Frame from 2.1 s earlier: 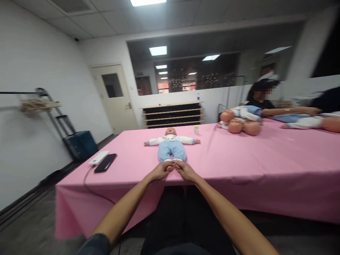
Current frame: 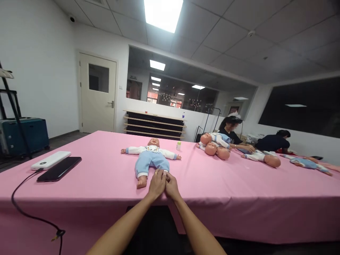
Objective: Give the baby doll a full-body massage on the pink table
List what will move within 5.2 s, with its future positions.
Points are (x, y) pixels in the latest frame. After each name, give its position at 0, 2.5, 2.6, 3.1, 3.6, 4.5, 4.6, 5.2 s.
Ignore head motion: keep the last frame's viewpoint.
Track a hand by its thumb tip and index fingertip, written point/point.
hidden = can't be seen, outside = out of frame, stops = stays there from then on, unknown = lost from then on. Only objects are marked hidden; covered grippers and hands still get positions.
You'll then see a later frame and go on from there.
right hand: (164, 177)/(160, 173) (168, 173)/(164, 172) (169, 173)/(164, 173) (165, 175)/(164, 169) stops

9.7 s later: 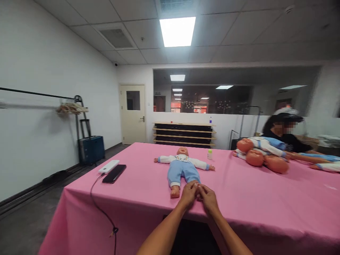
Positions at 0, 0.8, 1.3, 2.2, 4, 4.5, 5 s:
left hand: (198, 183)/(202, 185) (199, 183)/(203, 185) (195, 182)/(198, 180) (191, 196)/(193, 187) (172, 178)/(174, 175) stops
right hand: (199, 186)/(196, 185) (199, 186)/(196, 184) (198, 187)/(196, 182) (206, 186)/(204, 186) (173, 180)/(171, 177) (173, 179)/(170, 179) (175, 179)/(170, 181)

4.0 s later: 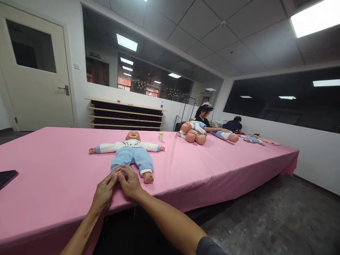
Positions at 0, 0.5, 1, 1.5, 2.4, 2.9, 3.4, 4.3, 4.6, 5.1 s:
left hand: (118, 173)/(122, 167) (119, 173)/(123, 168) (118, 174)/(122, 168) (122, 175)/(123, 168) (121, 174)/(122, 169) (123, 176)/(122, 168) (121, 175)/(123, 169) (127, 177)/(127, 165) (127, 175)/(128, 166) (127, 174)/(128, 167)
right hand: (119, 174)/(116, 171) (120, 173)/(115, 173) (122, 173)/(115, 177) (124, 172)/(117, 174) (122, 173)/(117, 173) (123, 172)/(117, 174) (123, 172)/(118, 172) (124, 172)/(122, 172) (127, 170)/(123, 171) (126, 170)/(124, 170)

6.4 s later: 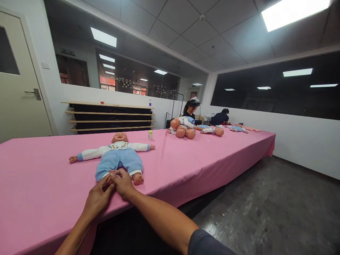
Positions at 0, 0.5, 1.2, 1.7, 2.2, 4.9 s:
left hand: (115, 181)/(113, 172) (115, 180)/(114, 171) (113, 179)/(114, 171) (109, 178)/(113, 172) (111, 178)/(114, 172) (105, 177)/(112, 173)

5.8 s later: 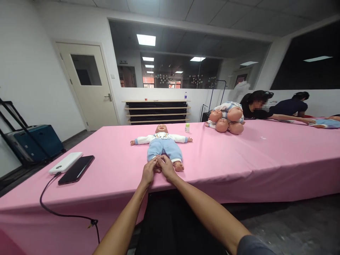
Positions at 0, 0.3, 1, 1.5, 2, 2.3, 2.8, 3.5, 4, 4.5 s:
small bottle with green cap: (188, 127) (188, 127) (188, 127) (188, 127) (188, 127) (188, 127) (188, 128) (195, 130) (192, 138) (191, 131)
left hand: (157, 162)/(160, 157) (161, 164)/(161, 157) (163, 171)/(165, 167) (161, 171)/(165, 168) (158, 140)/(158, 141) (170, 137)/(173, 136) (177, 149)/(180, 147) stops
right hand: (159, 158)/(158, 160) (161, 160)/(158, 158) (179, 168)/(183, 162) (184, 163)/(186, 160) (188, 152)/(189, 148) (187, 142)/(187, 140) (186, 127)/(190, 120) (195, 132)/(195, 125) (193, 139)/(193, 132) (191, 132)/(192, 126)

